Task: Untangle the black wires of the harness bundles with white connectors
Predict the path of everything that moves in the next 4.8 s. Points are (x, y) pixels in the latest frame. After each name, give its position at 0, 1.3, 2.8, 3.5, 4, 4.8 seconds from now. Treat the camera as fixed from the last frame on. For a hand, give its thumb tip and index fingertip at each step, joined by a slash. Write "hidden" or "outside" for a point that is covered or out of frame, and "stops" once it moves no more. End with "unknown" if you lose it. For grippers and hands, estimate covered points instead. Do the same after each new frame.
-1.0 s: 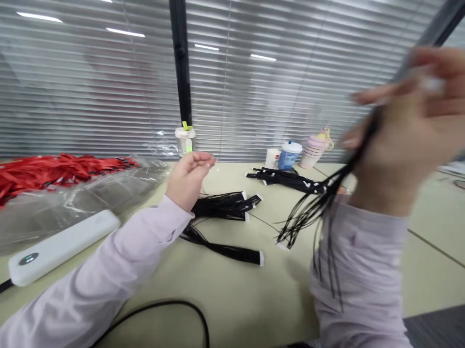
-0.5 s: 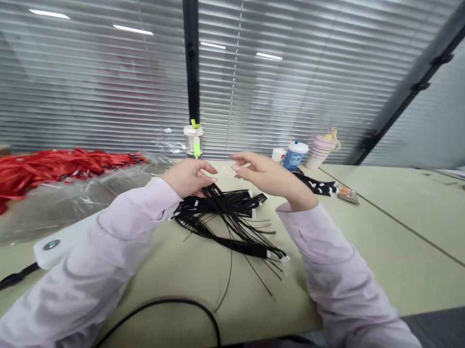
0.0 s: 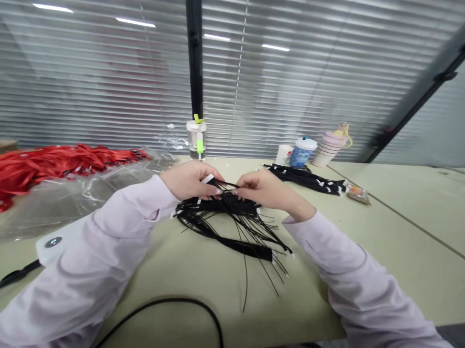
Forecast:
black wire harness with white connectors: (243, 213) hidden (219, 143) (238, 172) (230, 172) (213, 122)
right hand: (236, 191)/(241, 198) (286, 210)/(279, 192) (272, 186)/(261, 173) (279, 195)/(266, 177) (281, 202)/(270, 199) (267, 156)/(267, 163)

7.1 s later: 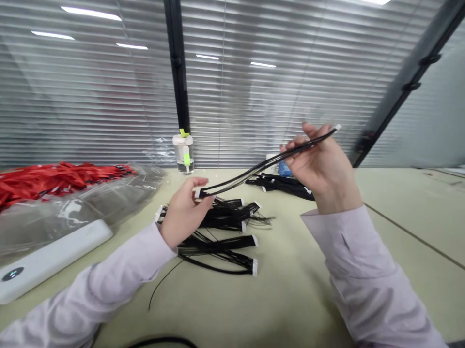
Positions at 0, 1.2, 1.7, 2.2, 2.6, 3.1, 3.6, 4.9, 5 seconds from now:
black wire harness with white connectors: (251, 176) (231, 244) (234, 246) (230, 257) (233, 254) (235, 267) (234, 270) (240, 265) (240, 266)
left hand: (213, 198)/(208, 184) (212, 221)/(212, 234) (197, 213)/(204, 226) (205, 217)/(209, 231) (210, 220)/(211, 238) (210, 222)/(211, 243) (213, 226)/(211, 250) (211, 222)/(214, 239) (212, 222)/(214, 239)
right hand: (324, 118)/(307, 131) (219, 221)/(216, 219) (238, 227)/(255, 225) (230, 252)/(240, 267) (271, 202)/(265, 197) (233, 233)/(235, 238) (235, 236)/(234, 240) (223, 254)/(228, 264) (225, 255)/(229, 262)

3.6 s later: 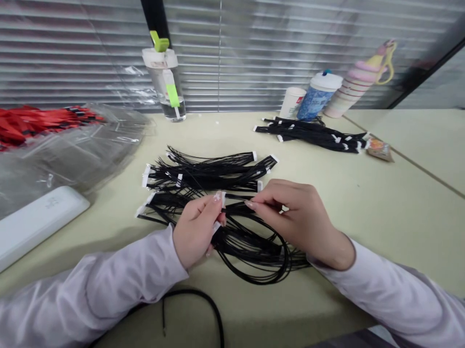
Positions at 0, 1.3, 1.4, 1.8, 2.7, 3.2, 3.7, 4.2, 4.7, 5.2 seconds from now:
black wire harness with white connectors: (256, 247) (263, 239) (262, 240) (262, 233) (257, 241) (256, 242) (256, 243) (254, 238) (255, 231) (262, 241)
left hand: (222, 193)/(222, 221) (220, 188)/(224, 206) (220, 188)/(224, 206) (225, 190)/(228, 211) (227, 200)/(232, 218) (230, 203)/(233, 221) (235, 211)/(236, 228) (226, 196)/(229, 211) (218, 184)/(220, 200) (222, 191)/(225, 202)
right hand: (256, 205)/(254, 210) (239, 226)/(244, 235) (241, 226)/(245, 233) (320, 159)/(313, 151) (258, 203)/(261, 214) (261, 202)/(266, 214) (252, 206)/(251, 216) (260, 202)/(260, 198) (261, 218)/(291, 229) (242, 229)/(251, 242)

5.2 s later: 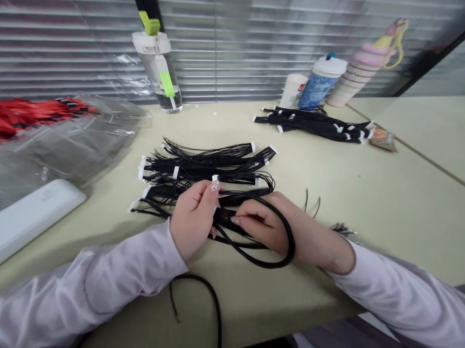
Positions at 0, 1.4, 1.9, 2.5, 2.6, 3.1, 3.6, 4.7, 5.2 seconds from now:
black wire harness with white connectors: (258, 232) (250, 232) (251, 235) (251, 214) (251, 215) (258, 225) (254, 221) (247, 215) (254, 222)
left hand: (217, 182)/(222, 194) (223, 185)/(226, 208) (226, 192)/(227, 213) (209, 175)/(216, 192) (208, 175)/(215, 192) (216, 179)/(223, 198) (219, 177)/(223, 197) (212, 173)/(216, 191) (223, 181)/(227, 200)
right hand: (239, 221)/(248, 233) (255, 194)/(251, 200) (250, 196)/(247, 203) (283, 211)/(292, 226) (279, 216)/(278, 233) (241, 220)/(249, 228) (266, 209)/(271, 218) (280, 217)/(279, 233) (315, 162)/(308, 136)

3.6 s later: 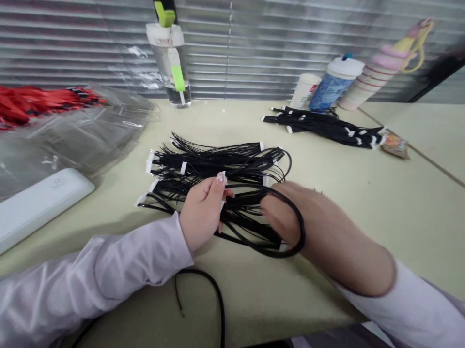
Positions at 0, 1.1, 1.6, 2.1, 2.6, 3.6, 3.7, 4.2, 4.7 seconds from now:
black wire harness with white connectors: (262, 220) (254, 214) (262, 221) (260, 229) (260, 233) (265, 238) stops
left hand: (228, 174)/(230, 195) (221, 170)/(224, 188) (232, 179)/(234, 198) (235, 188)/(238, 207) (240, 192)/(236, 213) (239, 195)/(237, 215) (237, 191)/(237, 211) (240, 193)/(241, 213) (242, 195)/(238, 217)
right hand: (274, 209)/(279, 219) (288, 219)/(286, 234) (332, 165)/(328, 137) (266, 194)/(269, 203) (264, 193)/(270, 206) (263, 200)/(266, 208) (265, 199)/(266, 208) (264, 192)/(271, 203) (258, 199)/(256, 207)

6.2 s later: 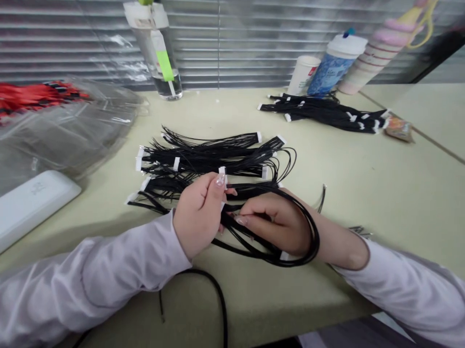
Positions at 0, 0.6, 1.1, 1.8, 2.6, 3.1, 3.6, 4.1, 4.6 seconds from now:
black wire harness with white connectors: (269, 230) (272, 238) (274, 242) (274, 239) (267, 224) (267, 236) (264, 239) (262, 238) (270, 239)
left hand: (223, 175)/(229, 194) (224, 188)/(233, 199) (224, 190)/(233, 197) (226, 192)/(234, 198) (221, 170)/(225, 187) (228, 178)/(232, 202) (234, 184)/(235, 207) (235, 184)/(236, 210) (232, 175)/(234, 199)
right hand: (244, 220)/(255, 233) (243, 228)/(254, 241) (239, 232)/(248, 248) (242, 227)/(253, 248) unknown

